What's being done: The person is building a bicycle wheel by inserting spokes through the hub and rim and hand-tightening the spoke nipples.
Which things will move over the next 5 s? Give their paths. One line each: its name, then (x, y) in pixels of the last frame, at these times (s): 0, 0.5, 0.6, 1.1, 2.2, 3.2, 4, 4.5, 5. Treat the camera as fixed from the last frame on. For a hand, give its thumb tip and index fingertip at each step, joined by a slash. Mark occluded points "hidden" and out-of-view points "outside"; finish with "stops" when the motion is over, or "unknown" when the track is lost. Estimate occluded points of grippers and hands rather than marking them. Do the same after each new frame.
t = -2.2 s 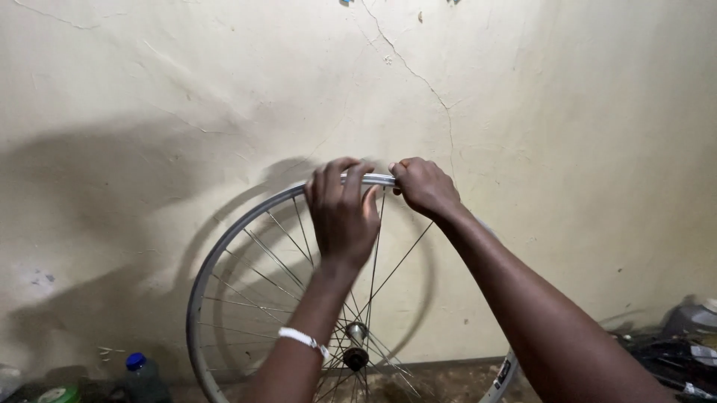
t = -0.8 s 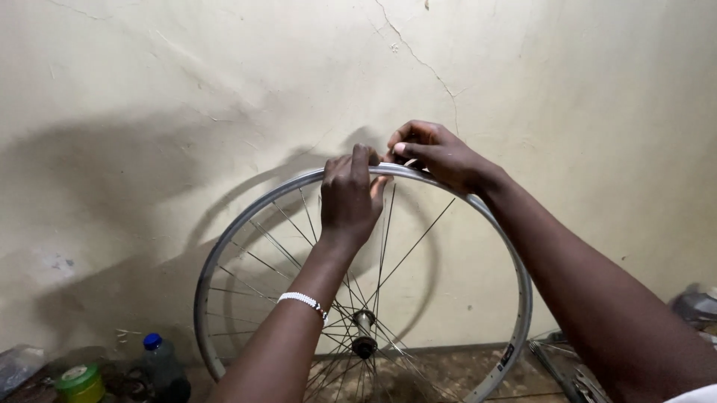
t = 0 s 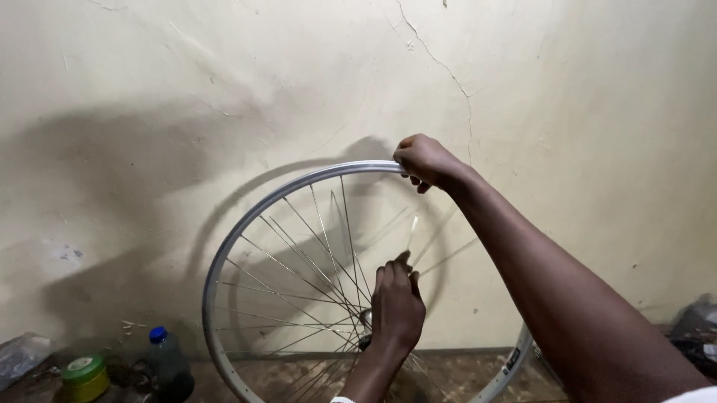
left hand: (411, 273)/(401, 252) (424, 295)/(429, 277) (422, 315)/(434, 280) (406, 283)/(404, 270) (365, 238)/(364, 224) (339, 185)/(340, 181) (348, 183)/(345, 181) (353, 181)/(353, 176) (354, 180)/(353, 181)

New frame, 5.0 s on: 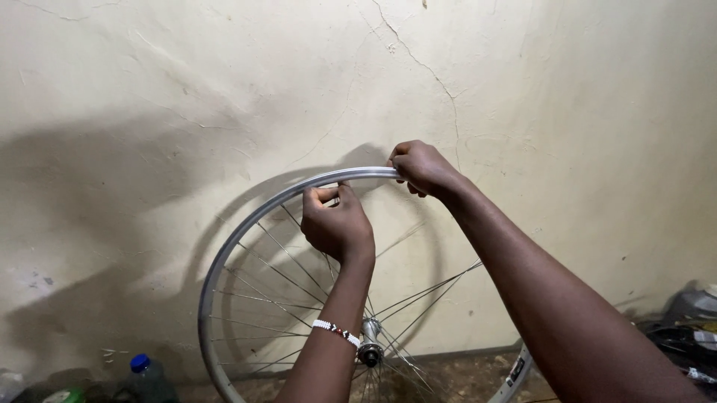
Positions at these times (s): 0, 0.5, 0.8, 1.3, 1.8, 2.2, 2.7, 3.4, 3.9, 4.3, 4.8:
silver spoked bicycle wheel: (367, 330) (368, 331) (369, 334) (368, 336) (369, 336) (370, 340) (374, 342) (370, 343) (379, 338) stops
left hand: (339, 191)/(338, 192) (338, 195)/(339, 197) (340, 198)/(342, 194) (342, 195)/(339, 195) (340, 197)/(346, 192) (341, 198)/(349, 196) (353, 195)/(353, 189) (353, 197)/(352, 202) (367, 166)/(365, 182) (376, 169)/(376, 181) (371, 170)/(369, 171)
right hand: (397, 168)/(391, 174) (400, 169)/(395, 174) (398, 169)/(392, 173) (401, 171)/(395, 175) (405, 171)/(399, 172) (404, 167)/(403, 173) (411, 168)/(409, 173) (412, 164)/(397, 166) (436, 141)/(425, 134) (423, 200)/(416, 197) (364, 190)/(374, 187)

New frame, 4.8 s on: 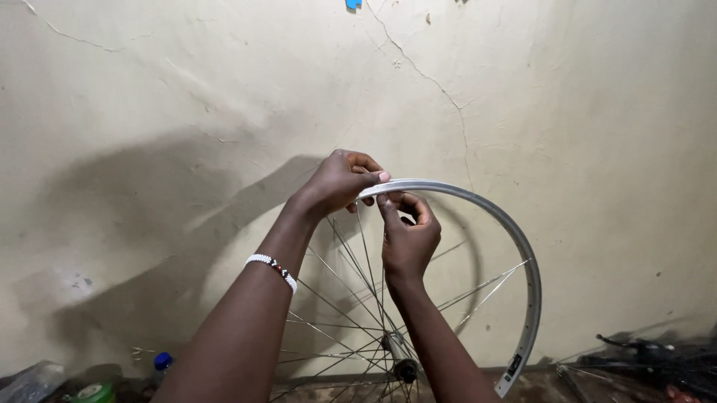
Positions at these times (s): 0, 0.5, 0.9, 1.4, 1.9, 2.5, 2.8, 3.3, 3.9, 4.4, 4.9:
left hand: (385, 179)/(384, 180) (383, 178)/(384, 175) (391, 177)/(388, 184) (390, 185)/(384, 187) (390, 184)/(385, 184) (398, 185)/(393, 184) (394, 184)/(390, 184) (398, 185)/(393, 182) (405, 186)/(400, 182) (405, 187)/(402, 182) (400, 182)/(398, 183)
right hand: (379, 198)/(389, 195) (392, 197)/(385, 196) (388, 199)/(381, 196) (384, 200)/(388, 198) (389, 203)/(388, 198) (393, 202)/(383, 199) (391, 204)/(393, 198) (396, 204)/(393, 199) (395, 200)/(403, 198) (403, 202)/(382, 197) (397, 202)/(385, 198)

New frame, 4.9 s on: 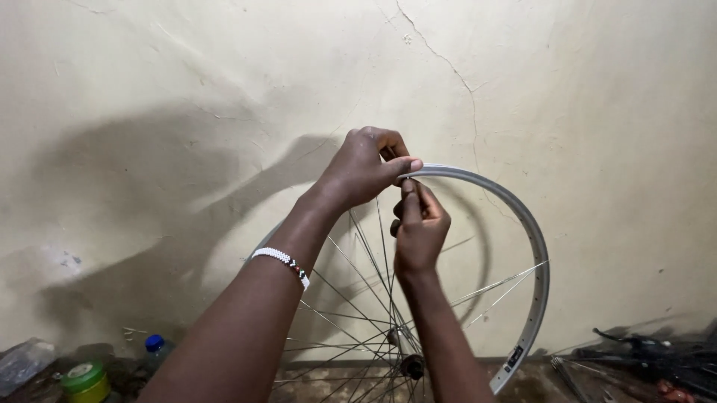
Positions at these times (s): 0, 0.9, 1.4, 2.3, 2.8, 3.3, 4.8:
left hand: (413, 165)/(410, 165) (415, 159)/(418, 159) (411, 142)/(418, 160) (413, 156)/(420, 159) (417, 158)/(420, 161) (419, 168)/(417, 163) (396, 170)/(401, 172)
right hand: (407, 186)/(394, 181) (462, 182)/(473, 180) (418, 158)/(419, 157) (428, 123)/(431, 130) (454, 184)/(446, 186) (381, 190)/(391, 191) (400, 192)/(396, 190)

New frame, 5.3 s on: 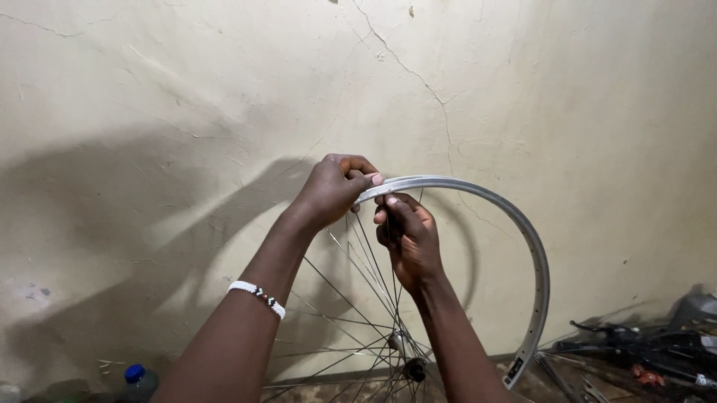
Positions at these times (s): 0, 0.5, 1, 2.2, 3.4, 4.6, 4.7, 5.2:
silver spoked bicycle wheel: (399, 341) (395, 344) (386, 343) (349, 321) stops
round metal spoke wrench: hidden hidden hidden hidden hidden outside outside (390, 368)
left hand: (377, 180)/(382, 181) (374, 173)/(358, 175) (357, 253)/(337, 239) (358, 312)/(326, 288) outside outside outside (384, 366)/(389, 357)
right hand: (388, 198)/(378, 197) (406, 235)/(401, 255) (438, 282)/(429, 302) (431, 317)/(420, 318) outside outside outside (403, 367)/(394, 358)

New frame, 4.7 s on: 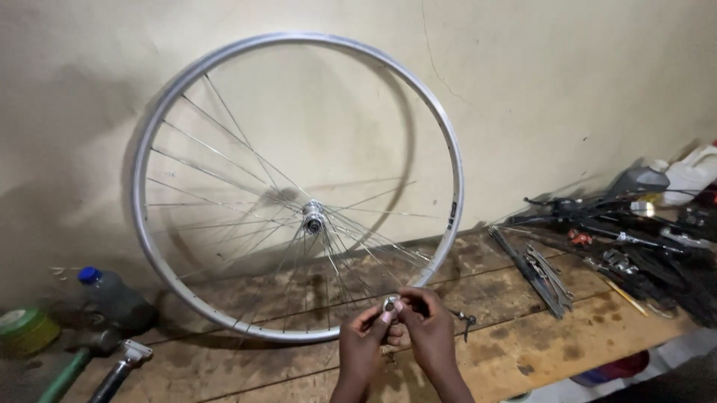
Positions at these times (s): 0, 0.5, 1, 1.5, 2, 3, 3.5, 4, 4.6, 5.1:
silver spoked bicycle wheel: (307, 205) (307, 205) (307, 205) (307, 205) (307, 205) (326, 222) (340, 227) (347, 227) stops
round metal spoke wrench: (391, 305) (347, 247) (298, 209) (282, 198) (285, 186) (277, 108) (285, 72) (303, 65) (304, 71) (307, 74)
left hand: (390, 314)/(391, 304) (340, 245)/(346, 237) (284, 207)/(301, 208) (271, 193)/(285, 206) (267, 191)/(273, 182) (208, 56)/(221, 48) (264, 47)/(281, 42) (322, 23)/(313, 25) (317, 27)/(307, 45) (320, 21)/(308, 41)
right hand: (401, 304)/(400, 294) (360, 245)/(352, 238) (302, 220)/(306, 200) (287, 201)/(285, 191) (301, 183)/(282, 188) (288, 95)/(279, 94) (296, 66)/(282, 60) (310, 73)/(305, 53) (287, 80)/(325, 63) (306, 80)/(324, 68)

